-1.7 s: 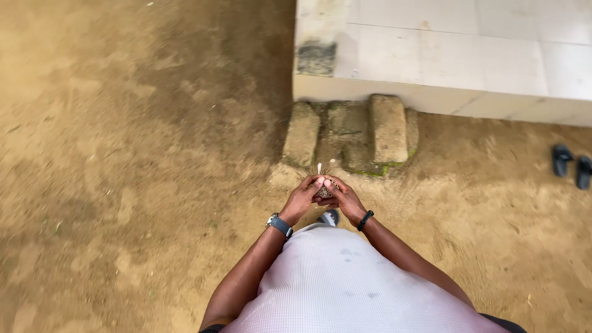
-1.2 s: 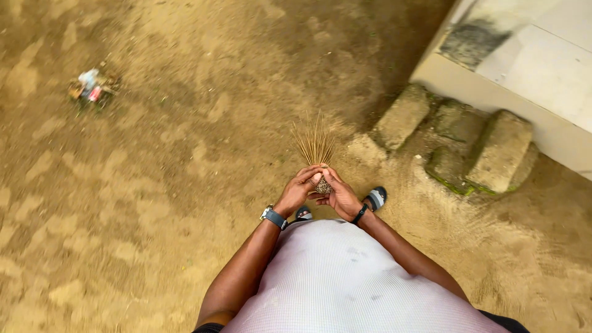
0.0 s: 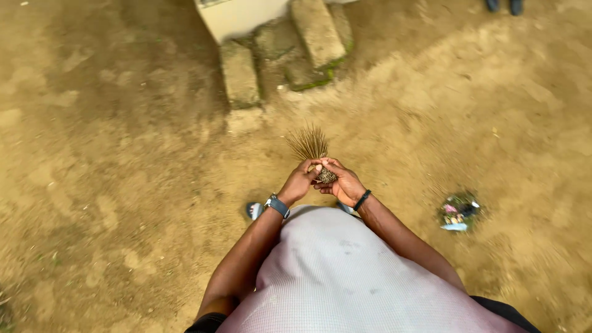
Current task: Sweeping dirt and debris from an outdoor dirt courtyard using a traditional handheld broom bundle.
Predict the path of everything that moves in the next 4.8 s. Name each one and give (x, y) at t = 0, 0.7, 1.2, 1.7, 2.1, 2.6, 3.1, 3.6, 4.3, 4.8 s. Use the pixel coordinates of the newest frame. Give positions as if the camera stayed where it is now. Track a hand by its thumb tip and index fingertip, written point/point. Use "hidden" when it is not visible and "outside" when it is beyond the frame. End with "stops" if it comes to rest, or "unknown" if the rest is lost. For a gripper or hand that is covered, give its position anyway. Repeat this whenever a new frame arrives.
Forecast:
straw broom bundle: (318, 159) (458, 185) (571, 149) outside outside outside outside outside outside outside
left hand: (320, 166)/(321, 164) (452, 207)/(451, 198) (556, 168)/(537, 162) outside outside outside outside outside outside outside
right hand: (328, 163)/(321, 161) (466, 201)/(459, 198) (563, 167)/(556, 164) outside outside outside outside outside outside outside

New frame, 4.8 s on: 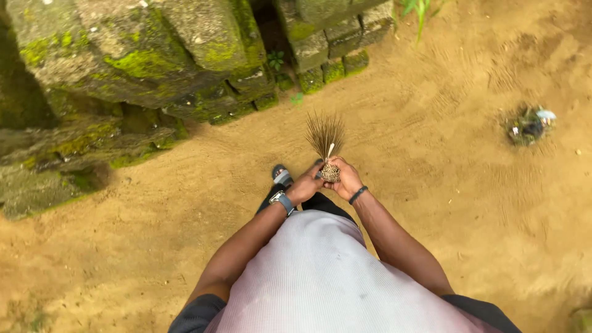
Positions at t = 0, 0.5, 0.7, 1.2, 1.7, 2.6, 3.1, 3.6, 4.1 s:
straw broom bundle: (327, 152) (318, 144) (308, 145) (296, 153) (329, 134) (323, 119) (324, 118) (318, 123) (321, 169)
small green leafy weed: (297, 98) (297, 98) (297, 98) (297, 98) (297, 98) (297, 98) (296, 108) (281, 112) (282, 164)
left hand: (324, 180)/(326, 162) (309, 170)/(313, 153) (287, 170)/(297, 152) (272, 170)/(286, 162) (300, 162)/(302, 160) (288, 120)/(287, 121) (291, 106)/(290, 109) (277, 118)/(273, 121) (277, 169)/(275, 171)
right hand: (333, 161)/(329, 161) (321, 153)/(319, 152) (308, 156)/(306, 155) (287, 170)/(299, 163) (301, 167)/(299, 162) (293, 124)/(299, 124) (291, 125)/(296, 125) (280, 133)/(284, 133) (283, 187)/(284, 186)

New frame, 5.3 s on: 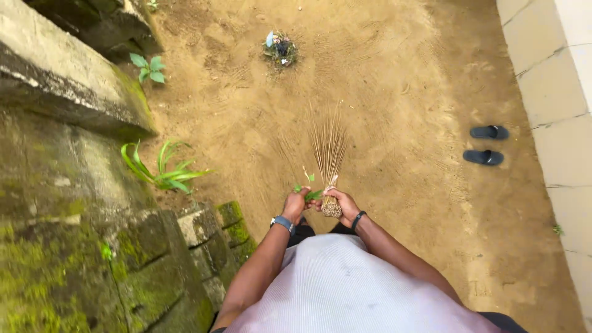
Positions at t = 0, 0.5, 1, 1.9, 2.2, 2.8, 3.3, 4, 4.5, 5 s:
straw broom bundle: (329, 168) (314, 103) (313, 22) outside (300, 7) (329, 24) (350, 58) (354, 66) (350, 77) (360, 71)
small green leafy weed: (308, 190) (296, 141) (298, 89) (263, 53) stops
left hand: (309, 187)/(313, 189) (293, 123)/(294, 127) (294, 52)/(296, 54) (282, 6)/(284, 18) (291, 7)/(299, 21) (320, 14)/(329, 38) (343, 48)/(351, 66) (343, 57)/(348, 74) (341, 67)/(346, 81) (338, 63)/(347, 76)
right hand: (328, 191)/(322, 194) (312, 115)/(307, 121) (314, 20)/(301, 34) outside outside (329, 24)/(311, 29) (352, 58)/(335, 67) (349, 76)/(345, 79) (346, 87)/(341, 90) (350, 87)/(345, 88)

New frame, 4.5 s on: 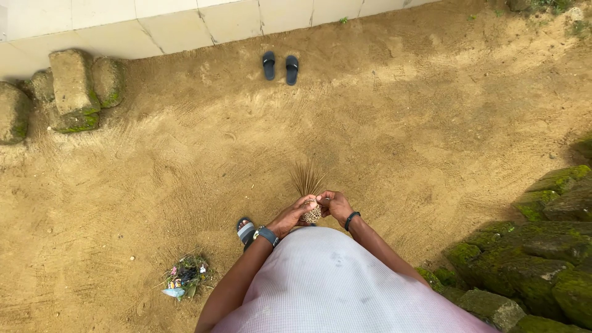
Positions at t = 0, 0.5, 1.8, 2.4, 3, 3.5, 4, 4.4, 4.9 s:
left hand: (311, 203)/(315, 197) (316, 207)/(317, 196) (309, 203)/(312, 193) (311, 210)/(310, 197) (316, 216)/(311, 201) (314, 209)/(313, 199) (318, 209)/(320, 203) (314, 207)/(312, 197) (310, 203)/(309, 195)

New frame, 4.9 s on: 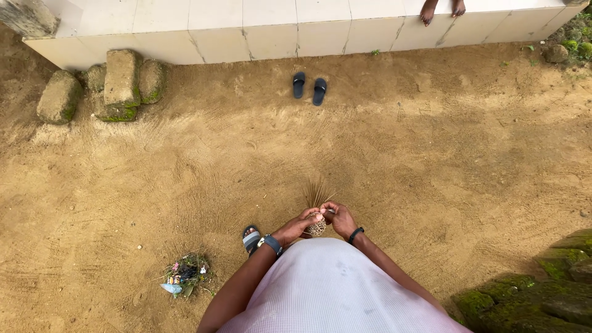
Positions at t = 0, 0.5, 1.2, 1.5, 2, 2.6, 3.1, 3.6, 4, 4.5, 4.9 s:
straw broom bundle: (316, 210) (313, 224) (312, 230) (316, 221) (310, 211) (311, 202) (311, 197) (312, 195) (314, 194) (314, 194) (313, 201)
left hand: (319, 216)/(319, 210) (313, 218)/(322, 214) (311, 222)/(316, 219) (313, 224)/(319, 220) (313, 224)/(316, 224) (314, 219)/(315, 217) (314, 223)/(316, 220) (314, 222)/(314, 219) (314, 220)/(314, 216) (318, 216)/(318, 214) (323, 215)/(323, 208)
right hand: (320, 209)/(319, 212) (318, 214)/(319, 217) (319, 219)/(318, 215) (319, 218)/(318, 216) (315, 221)/(313, 220) (315, 219)/(314, 216) (320, 219)/(317, 213) (318, 217)/(316, 210) (311, 218)/(309, 214) (321, 201)/(321, 210) (327, 210)/(319, 198)

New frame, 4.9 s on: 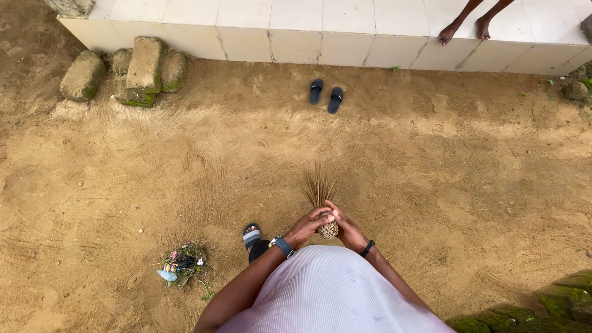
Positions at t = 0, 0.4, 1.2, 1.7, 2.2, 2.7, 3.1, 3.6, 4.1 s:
straw broom bundle: (323, 203) (321, 213) (326, 223) (322, 225) (333, 230) (328, 216) (316, 190) (341, 198) (415, 221)
left hand: (331, 218)/(331, 212) (326, 217)/(328, 211) (325, 219)/(329, 213) (321, 219)/(327, 215) (330, 220)/(338, 218) (328, 212)/(338, 210) (312, 210)/(318, 211) (319, 233)/(338, 205) (413, 231)/(416, 222)
right hand: (336, 214)/(329, 201) (333, 219)/(325, 207) (333, 225)/(326, 209) (329, 224)/(324, 209) (340, 225)/(334, 215) (343, 218)/(329, 217) (320, 204)/(308, 201) (323, 217)/(319, 214) (420, 224)/(409, 222)

